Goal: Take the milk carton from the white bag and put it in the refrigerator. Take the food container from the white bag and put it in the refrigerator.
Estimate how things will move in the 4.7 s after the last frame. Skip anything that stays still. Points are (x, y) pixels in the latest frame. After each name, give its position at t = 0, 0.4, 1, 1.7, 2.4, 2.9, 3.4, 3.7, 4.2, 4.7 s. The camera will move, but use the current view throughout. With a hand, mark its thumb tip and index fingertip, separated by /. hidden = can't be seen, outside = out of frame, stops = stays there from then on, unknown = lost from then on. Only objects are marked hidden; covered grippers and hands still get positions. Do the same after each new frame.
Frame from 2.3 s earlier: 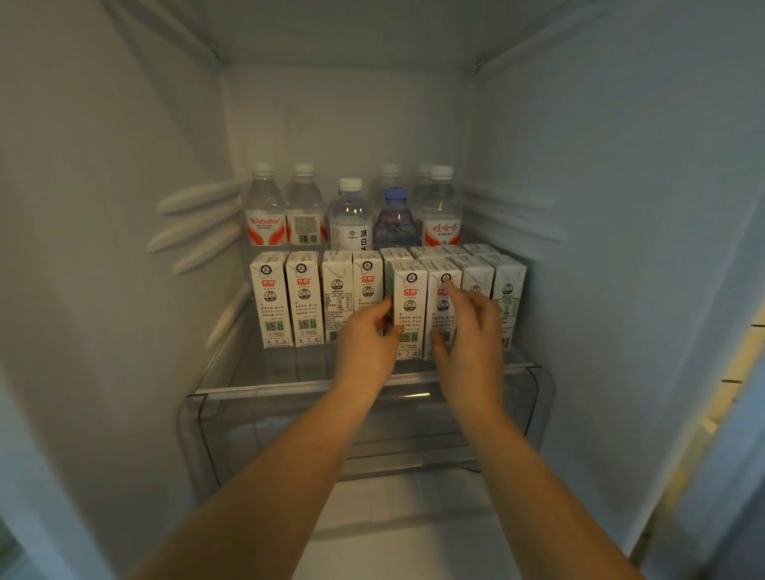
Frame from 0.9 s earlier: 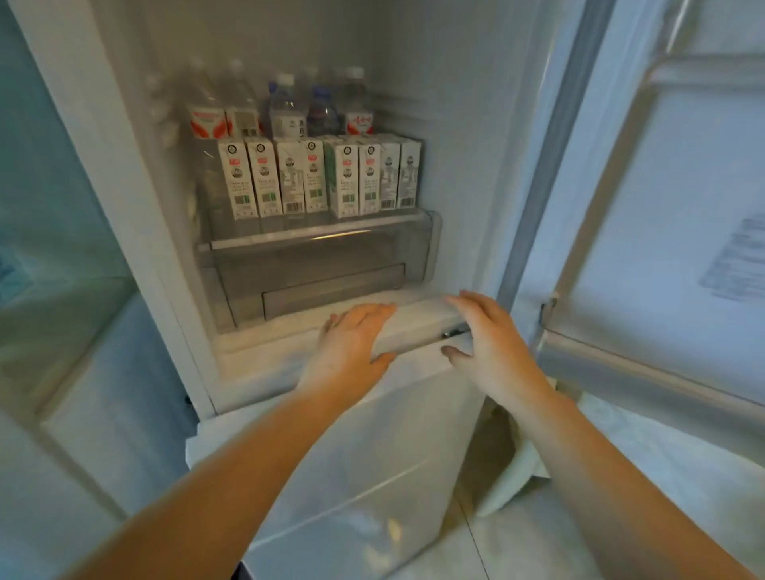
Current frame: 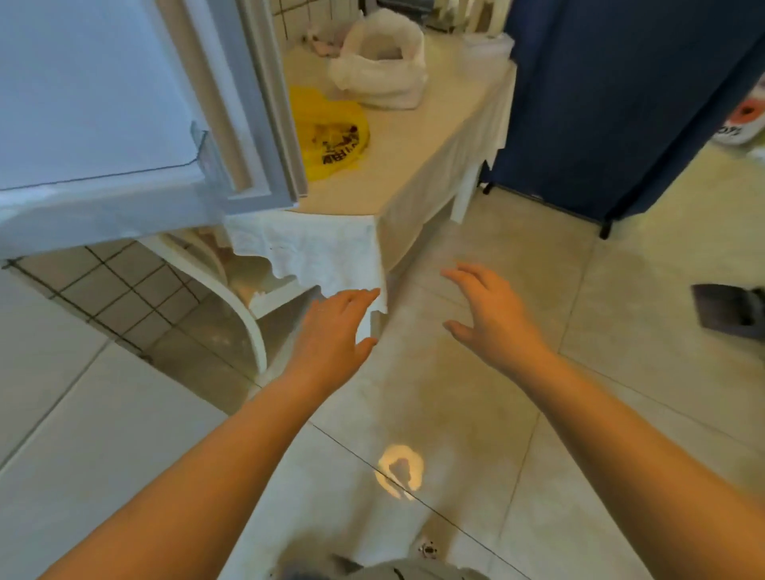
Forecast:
white plastic bag: (380, 62) (380, 62) (380, 62) (380, 62) (395, 58) (388, 66) (393, 61) (390, 70) (392, 59) (392, 59)
left hand: (378, 334)/(375, 285) (456, 254)/(453, 216) (449, 128)/(445, 102) (437, 62)/(420, 45) (409, 39)/(395, 23) (417, 32)/(402, 39) (421, 34)/(410, 40) (411, 46)/(396, 45) (409, 51)/(389, 50) (405, 54)/(386, 48)
right hand: (444, 322)/(445, 268) (507, 261)/(507, 219) (487, 128)/(483, 100) (462, 57)/(449, 37) (416, 27)/(403, 16) (414, 43)/(401, 47) (413, 36)/(409, 46) (416, 52)/(404, 42) (410, 50)/(396, 41) (410, 52)/(393, 36)

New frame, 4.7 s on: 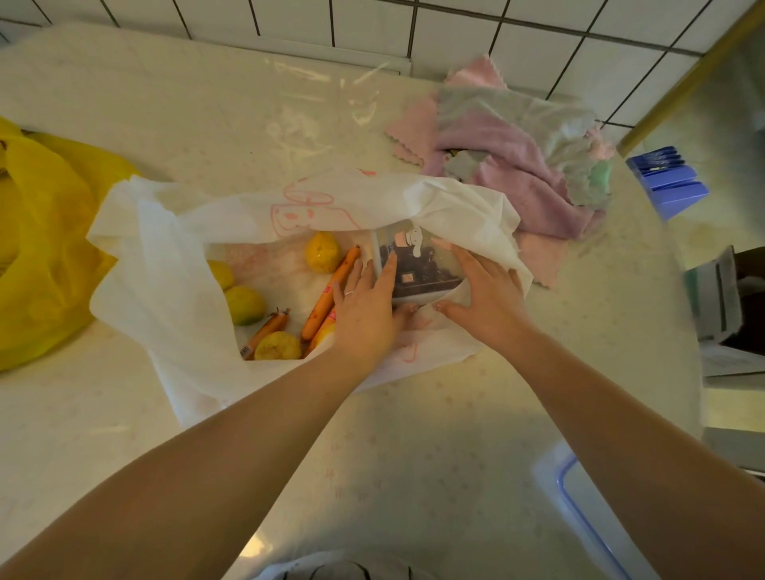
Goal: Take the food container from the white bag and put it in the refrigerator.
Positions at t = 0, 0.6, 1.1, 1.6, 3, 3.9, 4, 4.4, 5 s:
clear lidded food container: (417, 263) (349, 220) (93, 209) hidden hidden hidden hidden hidden hidden
left hand: (408, 295)/(389, 244) (327, 263)/(311, 215) (30, 313)/outside unknown
right hand: (435, 300)/(456, 235) (361, 254)/(384, 181) (86, 294)/(81, 188) unknown

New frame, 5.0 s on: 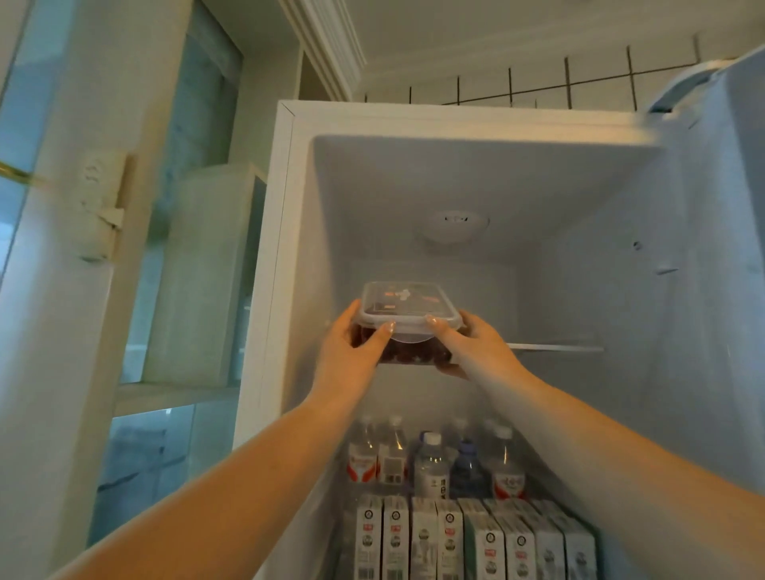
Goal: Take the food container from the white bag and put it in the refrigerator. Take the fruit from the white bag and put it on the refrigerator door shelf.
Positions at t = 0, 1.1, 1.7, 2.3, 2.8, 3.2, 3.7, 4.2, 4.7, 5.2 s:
clear lidded food container: (408, 321) (398, 315) (390, 318) (383, 318) (383, 318) (383, 318) hidden hidden hidden hidden
left hand: (389, 322)/(358, 294) (382, 320)/(375, 276) (375, 317)/(361, 284) (394, 408)/(381, 353) (433, 497)/(413, 409) unknown
right hand: (427, 314)/(433, 312) (415, 300)/(428, 277) (401, 307)/(414, 278) (442, 381)/(452, 332) (531, 497)/(538, 397) unknown

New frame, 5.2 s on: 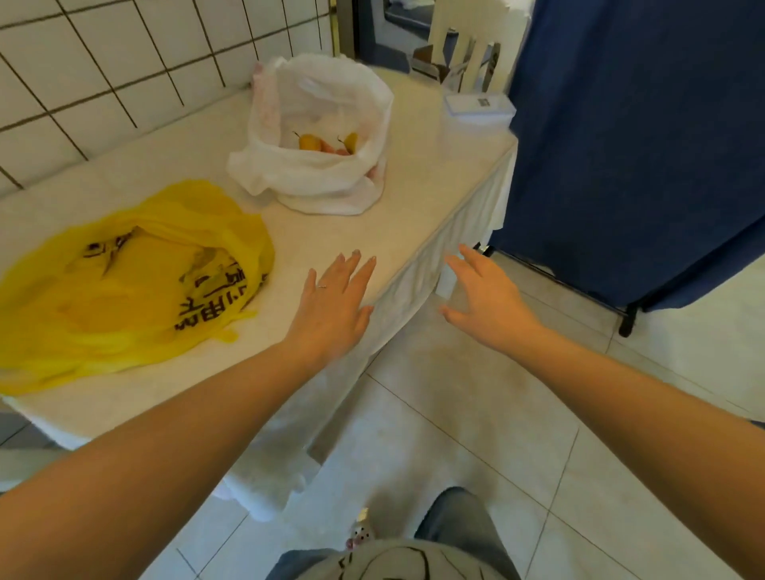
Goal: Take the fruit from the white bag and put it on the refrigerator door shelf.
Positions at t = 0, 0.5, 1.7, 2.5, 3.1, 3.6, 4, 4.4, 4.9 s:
white plastic bag: (317, 138) (317, 138) (326, 122) (343, 117) (345, 114) (345, 114) (345, 114) (345, 114) hidden
yellow pear: hidden hidden (347, 170) (347, 170) (350, 168) (349, 176) (340, 142) (321, 176) (422, 465)
yellow pear: hidden hidden hidden (373, 140) (370, 145) (369, 153) (358, 120) (334, 124) (389, 320)
left hand: (371, 300)/(368, 254) (388, 190)/(374, 159) (371, 158)/(351, 151) (402, 174)/(384, 175) (362, 162)/(344, 151) (360, 174)/(342, 160) (353, 137)/(335, 124) (345, 169)/(316, 151) (461, 415)/(436, 460)
right hand: (437, 304)/(447, 247) (443, 173)/(434, 134) (367, 149)/(343, 146) (399, 147)/(390, 161) (376, 146)/(358, 142) (374, 157)/(356, 151) (364, 127)/(345, 116) (345, 134)/(318, 117) (415, 331)/(365, 326)

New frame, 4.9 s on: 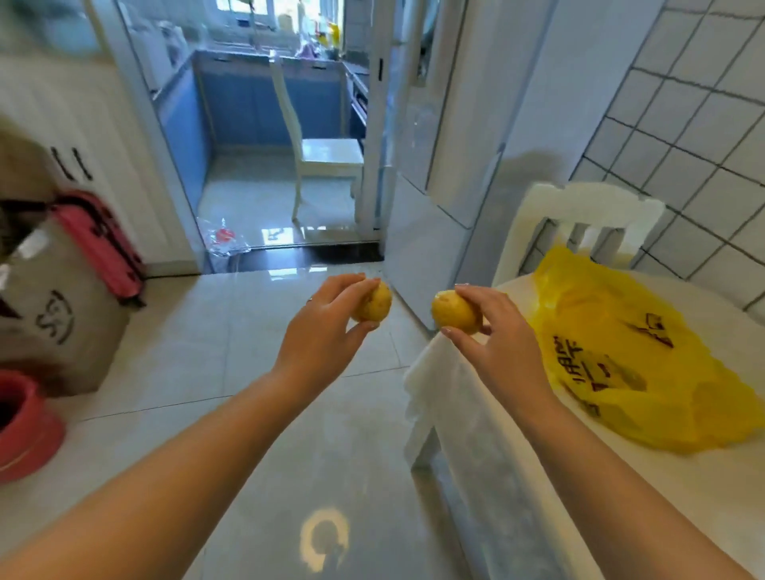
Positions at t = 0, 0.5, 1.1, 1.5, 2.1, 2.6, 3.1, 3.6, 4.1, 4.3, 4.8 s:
yellow pear: (372, 300) (245, 215) (270, 118) (329, 78) (411, 66) (461, 79) (471, 97) (465, 111) (451, 93) stops
yellow pear: (455, 311) (311, 209) (314, 108) (360, 76) (418, 52) (452, 65) (458, 82) (458, 99) (452, 101) stops
left hand: (376, 325)/(371, 279) (248, 227)/(237, 191) (272, 121)/(267, 96) (326, 83)/(328, 61) (406, 69)/(416, 52) (454, 84)/(469, 67) (462, 98)/(481, 88) (471, 100)/(478, 103) (459, 83)/(466, 77) (446, 89)/(454, 85) (377, 119)/(387, 116)
right hand: (440, 328)/(456, 288) (301, 223)/(309, 192) (307, 115)/(313, 93) (354, 84)/(368, 61) (414, 65)/(432, 50) (452, 84)/(468, 60) (458, 100)/(474, 88) (460, 113)/(475, 107) (460, 93)/(471, 86) (442, 98)/(455, 88) (360, 127)/(372, 120)

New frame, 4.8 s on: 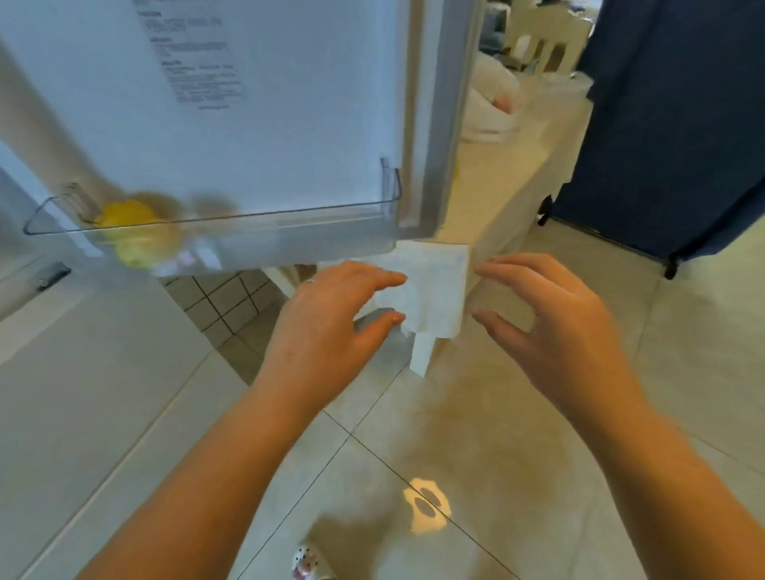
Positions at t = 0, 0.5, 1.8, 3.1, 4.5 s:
yellow pear: hidden hidden (546, 58) (481, 66) (509, 42)
yellow pear: hidden hidden (565, 58) (501, 73) (515, 50)
left hand: (401, 312)/(402, 275) (635, 394)/(638, 360) (566, 132)/(555, 121) (480, 93)/(465, 80) (505, 60)/(494, 45)
right hand: (474, 314)/(475, 266) (715, 426)/(712, 382) (610, 128)/(602, 115) (497, 94)/(482, 86) (513, 60)/(502, 51)

